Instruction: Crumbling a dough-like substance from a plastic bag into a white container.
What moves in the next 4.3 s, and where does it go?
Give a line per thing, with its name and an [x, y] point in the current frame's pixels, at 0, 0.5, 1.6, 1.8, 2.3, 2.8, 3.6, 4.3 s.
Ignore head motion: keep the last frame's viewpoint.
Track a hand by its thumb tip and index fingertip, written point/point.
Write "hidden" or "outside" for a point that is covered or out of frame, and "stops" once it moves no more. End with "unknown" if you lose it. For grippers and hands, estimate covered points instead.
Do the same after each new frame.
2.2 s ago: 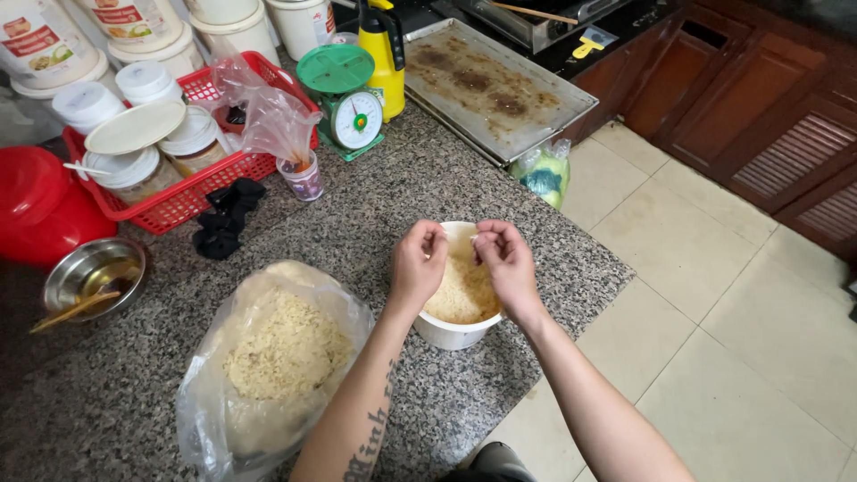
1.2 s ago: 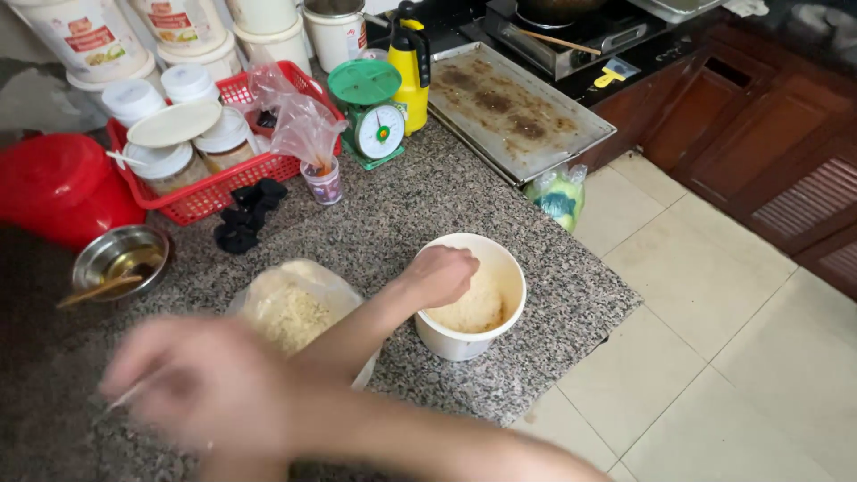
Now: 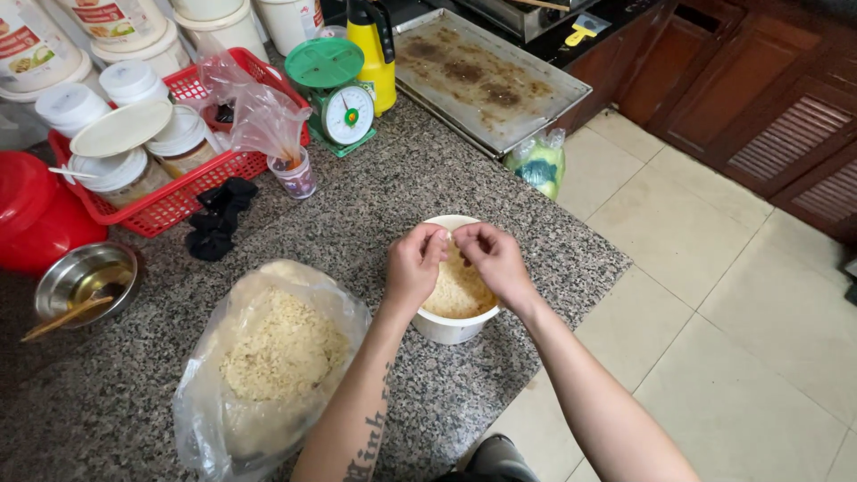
small pale dough-like piece: [450, 238] [442, 237] [454, 239] [449, 239] [472, 248] [464, 251] [451, 255] [456, 244]
left hand: [439, 235]/[447, 238] [433, 234]/[440, 238] [435, 238]/[438, 239] [443, 242]/[444, 244] [458, 283]/[458, 285] [439, 291]/[439, 299] [446, 254]/[448, 252] [455, 249]/[454, 246]
right hand: [461, 240]/[458, 236] [464, 235]/[460, 239] [463, 233]/[461, 236] [456, 241]/[455, 241] [466, 246]/[475, 251] [419, 223]/[435, 243] [456, 253]/[451, 239] [462, 243]/[459, 229]

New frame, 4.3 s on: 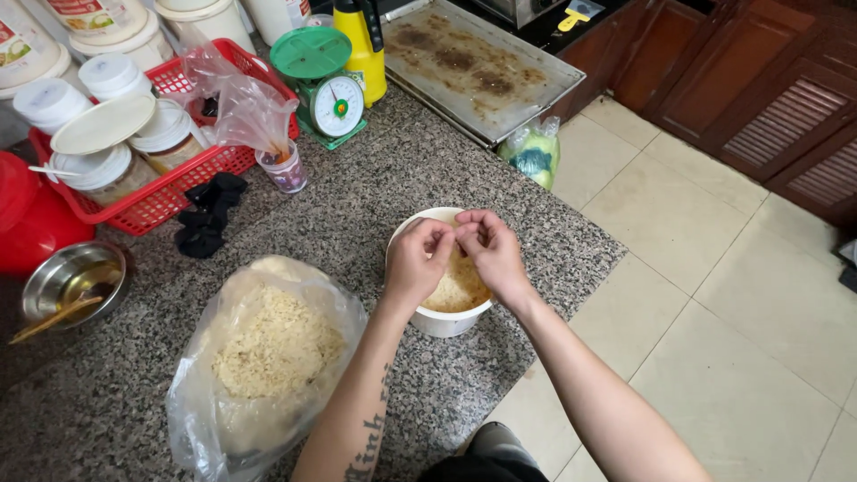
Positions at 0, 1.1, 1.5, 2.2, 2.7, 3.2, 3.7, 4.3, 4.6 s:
left hand: [453, 238]/[452, 235] [446, 236]/[448, 236] [440, 232]/[441, 234] [436, 241]/[439, 242] [441, 267]/[448, 268] [442, 263]/[444, 251] [247, 374]/[252, 358] [234, 368]/[236, 355] [231, 362]/[231, 349]
right hand: [460, 232]/[457, 217] [463, 230]/[453, 216] [458, 232]/[452, 237] [463, 249]/[455, 235] [442, 244]/[437, 233] [430, 284]/[431, 287] [442, 302]/[420, 271] [436, 270]/[426, 263] [442, 261]/[427, 262]

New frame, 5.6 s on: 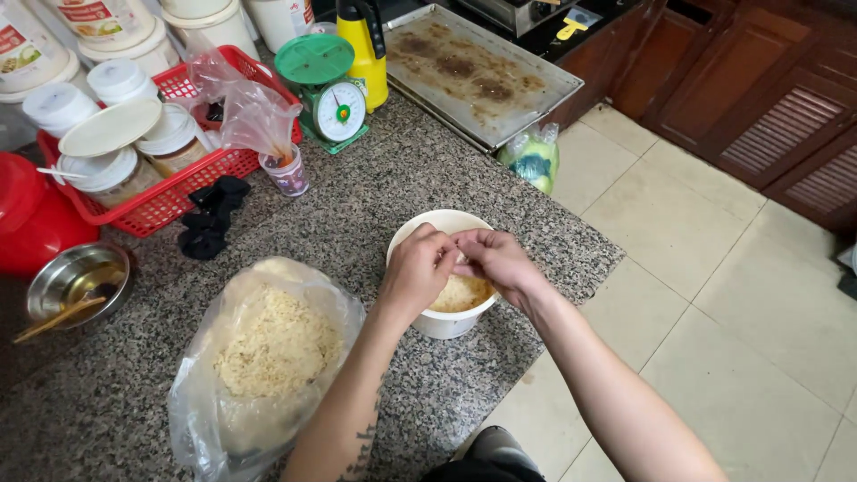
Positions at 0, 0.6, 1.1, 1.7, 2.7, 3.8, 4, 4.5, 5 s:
pale crumbly dough-like clump: [458, 254] [461, 240] [460, 236] [455, 238] [452, 233] [459, 240] [453, 233] stops
left hand: [453, 256]/[455, 251] [450, 243]/[451, 241] [452, 248]/[450, 239] [442, 236]/[442, 234] [438, 233]/[442, 228] [444, 241]/[444, 242] [438, 239]/[439, 239] [443, 241]/[443, 242] [435, 236]/[437, 235]
right hand: [460, 241]/[453, 240] [451, 236]/[441, 230] [458, 229]/[448, 219] [449, 239]/[446, 235] [453, 233]/[449, 234] [450, 241]/[447, 240] [462, 233]/[456, 234] stops

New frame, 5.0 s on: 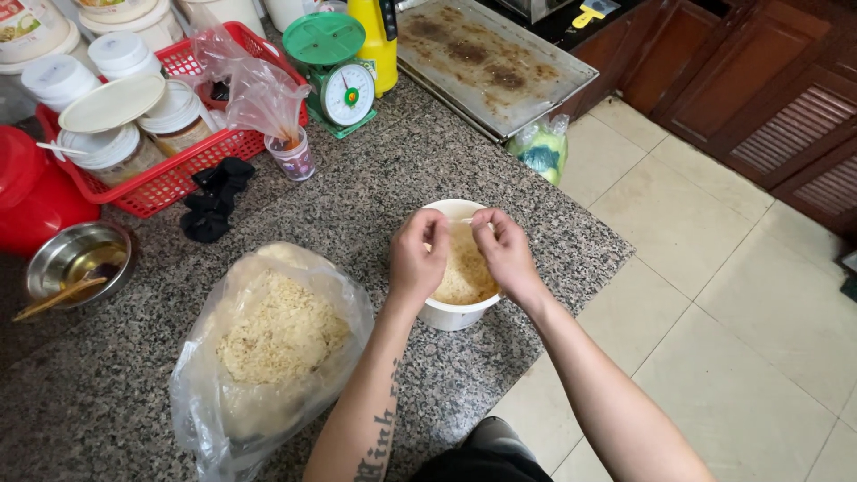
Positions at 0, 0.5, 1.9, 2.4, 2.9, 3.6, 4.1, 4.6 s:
right hand: [474, 222]/[467, 222] [480, 216]/[466, 222] [468, 223]/[456, 223] [468, 220]/[460, 227] [473, 217]/[466, 228] [462, 219]/[460, 231] [461, 220]/[455, 238] [469, 221]/[462, 228]

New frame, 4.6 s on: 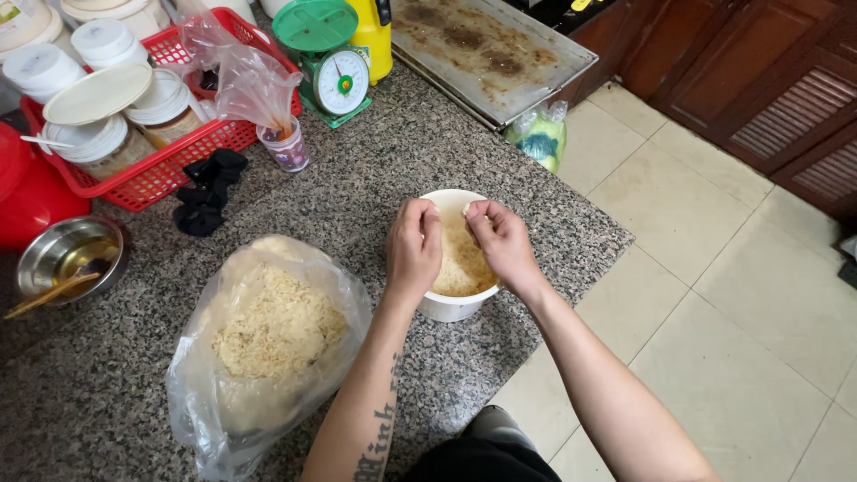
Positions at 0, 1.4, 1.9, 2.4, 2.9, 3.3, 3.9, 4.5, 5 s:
pale crumbly dough-like clump: [467, 210] [476, 223] [484, 217] [490, 214] [474, 230] [473, 223] [468, 219] [473, 217] [477, 220]
left hand: [436, 214]/[436, 217] [448, 219]/[451, 221] [435, 211]/[438, 211] [435, 214]/[435, 216] [450, 219]/[448, 221] [447, 215]/[449, 217] [456, 226]/[455, 227] [447, 223]/[449, 226] [440, 217]/[441, 219]
right hand: [469, 213]/[462, 219] [452, 224]/[456, 219] [467, 213]/[464, 214] [469, 210]/[465, 208] [455, 225]/[454, 222] [467, 222]/[461, 217] [464, 220]/[459, 219] [466, 211]/[462, 214] [464, 212]/[458, 217]

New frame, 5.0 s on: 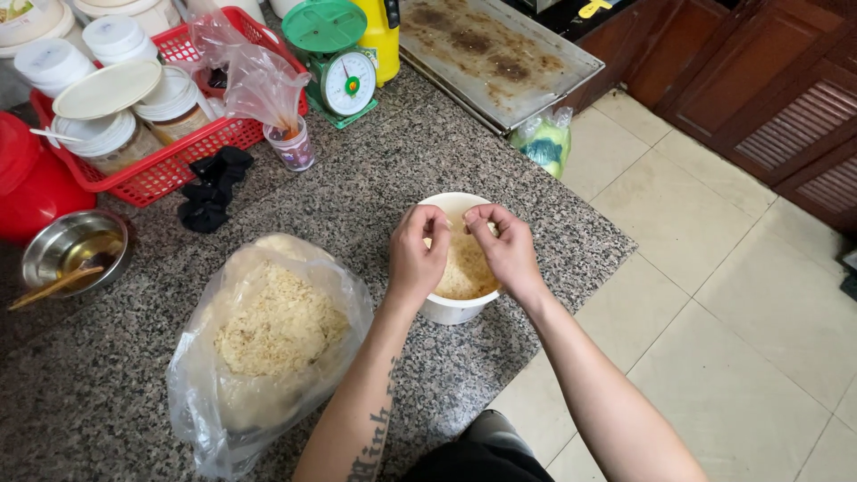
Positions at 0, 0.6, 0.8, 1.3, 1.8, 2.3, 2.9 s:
pale crumbly dough-like clump: [479, 225] [478, 228] [469, 221] [459, 227] [463, 222] stops

